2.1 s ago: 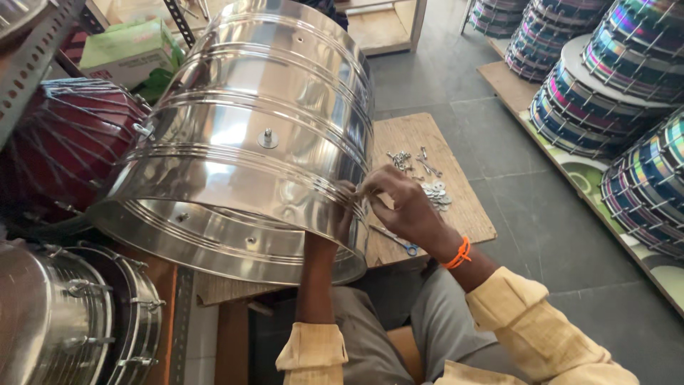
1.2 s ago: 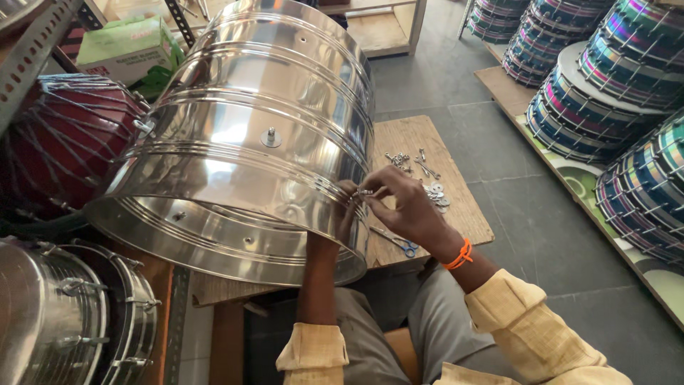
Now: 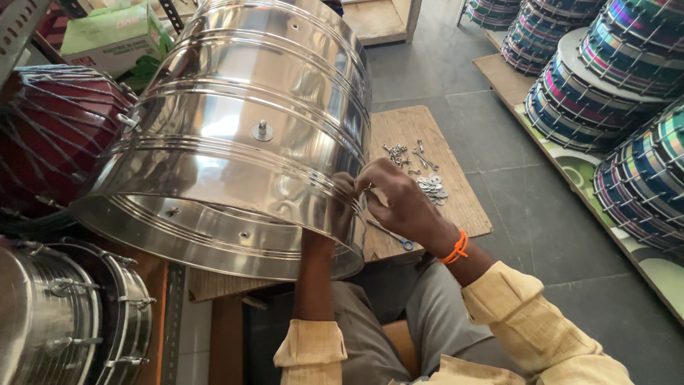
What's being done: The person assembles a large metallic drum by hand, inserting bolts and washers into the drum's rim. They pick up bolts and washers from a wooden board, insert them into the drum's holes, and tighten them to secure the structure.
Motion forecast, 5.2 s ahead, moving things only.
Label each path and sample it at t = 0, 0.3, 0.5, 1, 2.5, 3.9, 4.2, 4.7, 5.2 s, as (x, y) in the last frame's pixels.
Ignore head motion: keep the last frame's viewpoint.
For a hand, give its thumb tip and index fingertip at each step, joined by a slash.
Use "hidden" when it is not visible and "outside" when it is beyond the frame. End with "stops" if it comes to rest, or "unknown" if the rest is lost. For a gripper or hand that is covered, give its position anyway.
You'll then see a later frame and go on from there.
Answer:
left hand: (358, 193)/(351, 182) (357, 189)/(352, 186) (356, 190)/(352, 185) (348, 181)/(349, 174) (359, 188)/(356, 182) (357, 182)/(356, 179) (350, 183)/(354, 179) (353, 185)/(353, 181) (345, 183)/(345, 176)

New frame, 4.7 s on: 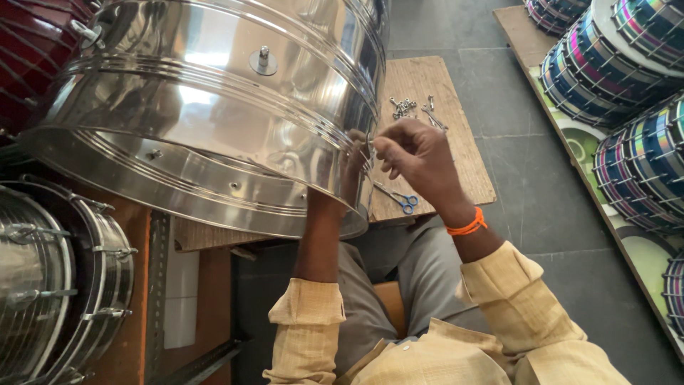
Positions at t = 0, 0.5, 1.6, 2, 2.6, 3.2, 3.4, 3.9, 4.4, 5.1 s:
small steel eye bolt: (371, 142) (377, 146) hidden hidden (427, 227) (423, 264) (421, 265) (420, 265) (420, 267) (427, 276)
flat silver washer: (367, 144) (368, 149) hidden hidden (396, 204) stops
left hand: (362, 146)/(362, 142) (353, 142)/(353, 135) (349, 285)/(349, 298) (391, 286)/(388, 299) (385, 253)/(384, 246) (417, 274)/(418, 263) (418, 274)/(417, 266) (417, 273)/(415, 265) (421, 272)/(415, 267) (424, 278)/(416, 286)
right hand: (379, 145)/(381, 140) (383, 150)/(385, 135) (361, 141)/(359, 129) (358, 144)/(355, 143) (432, 230)/(419, 213) (436, 264)/(431, 266) (432, 266)/(430, 267) (428, 268)/(432, 260) (430, 271)/(430, 262) (430, 282)/(430, 273)

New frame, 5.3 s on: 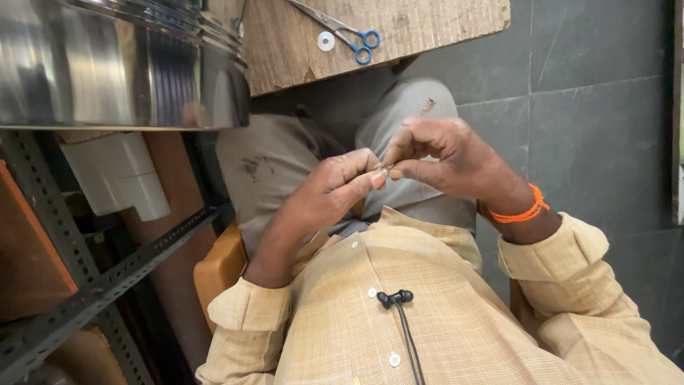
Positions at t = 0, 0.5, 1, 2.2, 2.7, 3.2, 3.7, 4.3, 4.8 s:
small steel eye bolt: (386, 170) (390, 159) (412, 119) (412, 104) (407, 99) (394, 106) (396, 109) (399, 119) (400, 98)
flat silver washer: (326, 42) (326, 42) (326, 42) (340, 27) (361, 50) (383, 99) (377, 104) (398, 118) (414, 98)
left hand: (379, 176)/(377, 188) (379, 161)/(383, 177) (334, 155)/(345, 130) (336, 47)/(315, 34) (341, 61)/(347, 71) (361, 96)/(372, 104) (357, 100)/(366, 100) (385, 124)/(387, 125) (377, 105)/(371, 111)
right hand: (394, 173)/(394, 161) (394, 165)/(396, 149) (425, 115)/(417, 112) (422, 109)/(414, 100) (420, 105)/(410, 93) (407, 110)/(409, 101) (404, 113)/(409, 105) (409, 120)/(401, 112) (413, 104)/(406, 80)

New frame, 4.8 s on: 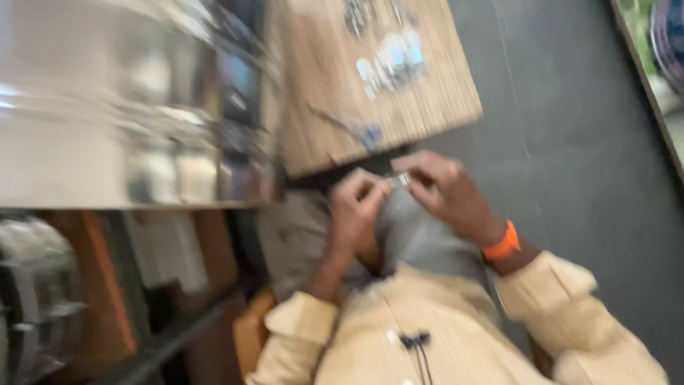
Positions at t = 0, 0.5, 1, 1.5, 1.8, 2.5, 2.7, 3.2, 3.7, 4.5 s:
small steel eye bolt: (400, 180) (409, 194) (410, 183) (401, 180) (403, 141) (402, 173) (400, 181) (403, 183) (399, 182) (391, 193)
flat silver washer: (404, 180) (414, 196) (407, 183) (402, 182) (406, 143) (388, 132) stops
small steel nut: hidden hidden hidden (369, 193) (362, 204) (384, 187) (386, 186) (390, 189) (385, 188) (381, 194)
left hand: (384, 186)/(380, 190) (397, 193)/(392, 195) (363, 183)/(363, 181) (361, 191)/(367, 176) (360, 207)/(365, 188) (379, 186)/(385, 179) (380, 183)/(384, 179) (384, 186)/(389, 182) (382, 186)/(390, 182) (376, 191)/(383, 188)
right hand: (410, 183)/(403, 167) (412, 200)/(403, 178) (417, 190)/(413, 179) (406, 188)/(399, 174) (408, 147)/(401, 138) (411, 173)/(407, 167) (412, 179)/(406, 173) (413, 184)/(409, 177) (410, 186)/(403, 178) (400, 191)/(398, 193)

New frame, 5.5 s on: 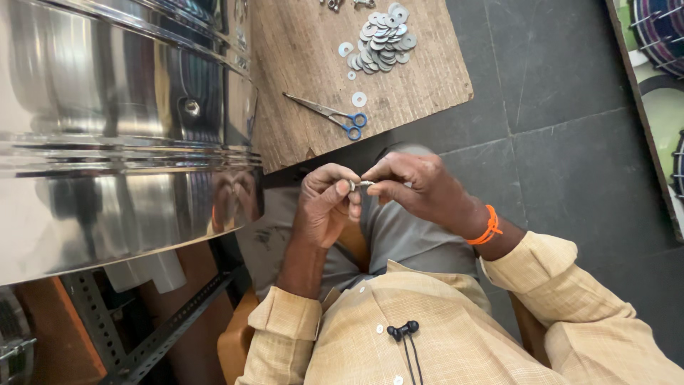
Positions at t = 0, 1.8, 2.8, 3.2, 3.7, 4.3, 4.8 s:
small steel nut: (352, 186) hidden (338, 233) (347, 239) (347, 236) (342, 231) (338, 236)
left hand: (343, 183)/(351, 179) (348, 171)/(351, 157) (341, 239)/(338, 229) (349, 243)/(346, 233) (348, 240)/(348, 232) (338, 233)/(340, 227) (338, 237)/(337, 231)
right hand: (372, 188)/(371, 181) outside (352, 230)/(350, 227) (359, 233)/(359, 227) (359, 234)/(360, 236) (356, 237)/(354, 227) (351, 230)/(347, 222)

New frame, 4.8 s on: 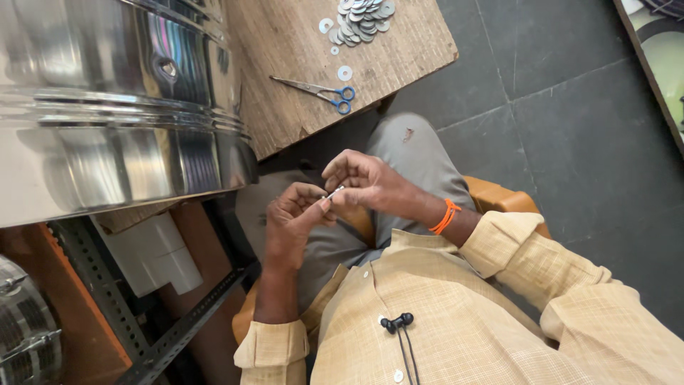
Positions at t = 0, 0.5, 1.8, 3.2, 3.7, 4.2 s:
small steel eye bolt: (335, 192) hidden (331, 158) (249, 97) (161, 80) (160, 85)
flat silver washer: (344, 73) (344, 73) (326, 172) (259, 84) (186, 61) (193, 61)
small steel nut: (325, 199) (305, 202) hidden (253, 249) hidden hidden
left hand: (325, 199)/(324, 195) (297, 194)/(307, 192) (312, 184)/(316, 189) (257, 254)/(247, 238) (200, 235)/(195, 219) (158, 115)/(149, 100)
right hand: (337, 192)/(333, 185) (367, 110)/(355, 113) (348, 175)/(326, 167) (273, 94)/(261, 79) (180, 85)/(163, 57) (174, 86)/(158, 71)

